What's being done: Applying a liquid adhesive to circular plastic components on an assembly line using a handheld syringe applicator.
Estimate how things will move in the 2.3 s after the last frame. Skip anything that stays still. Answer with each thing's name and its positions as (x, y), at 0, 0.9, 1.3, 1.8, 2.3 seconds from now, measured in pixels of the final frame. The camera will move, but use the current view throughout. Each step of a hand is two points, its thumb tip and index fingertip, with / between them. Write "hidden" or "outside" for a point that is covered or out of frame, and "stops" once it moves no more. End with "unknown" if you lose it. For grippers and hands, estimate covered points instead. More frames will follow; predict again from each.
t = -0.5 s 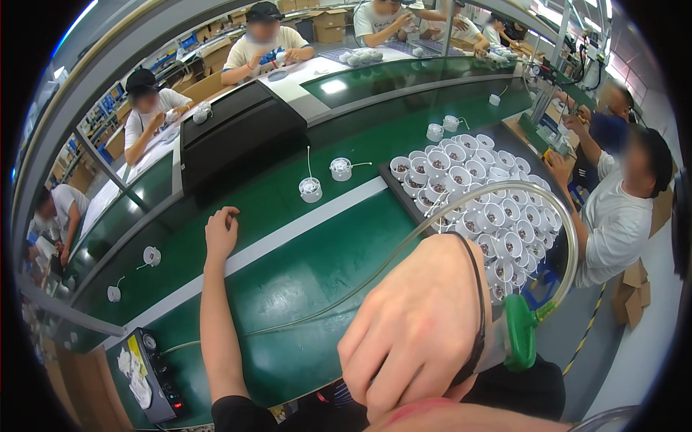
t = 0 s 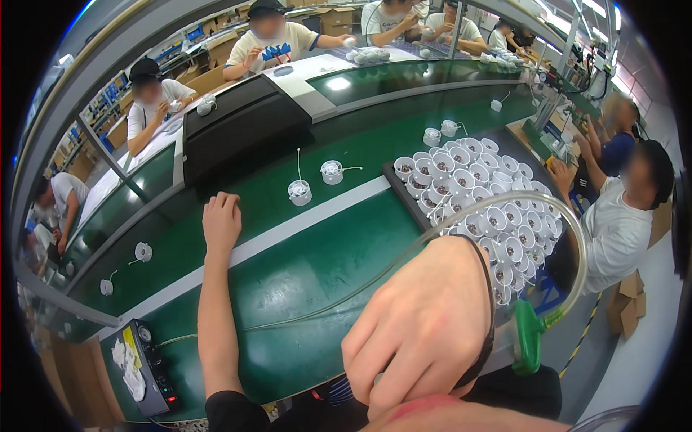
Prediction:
clear syringe applicator with green cap: (505, 341) (498, 338) (340, 178) (341, 162) (338, 158)
white round plastic housing with wire: (299, 193) (237, 205) (191, 202) (220, 220) (216, 222)
left hand: (234, 208)/(236, 201) (248, 208)/(234, 188) (228, 178)/(205, 155) (282, 211)/(260, 177) (279, 213)/(264, 183)
right hand: (424, 404)/(413, 387) (424, 408)/(394, 397) (342, 199)/(291, 139) (332, 170)/(307, 142) (332, 162)/(309, 142)

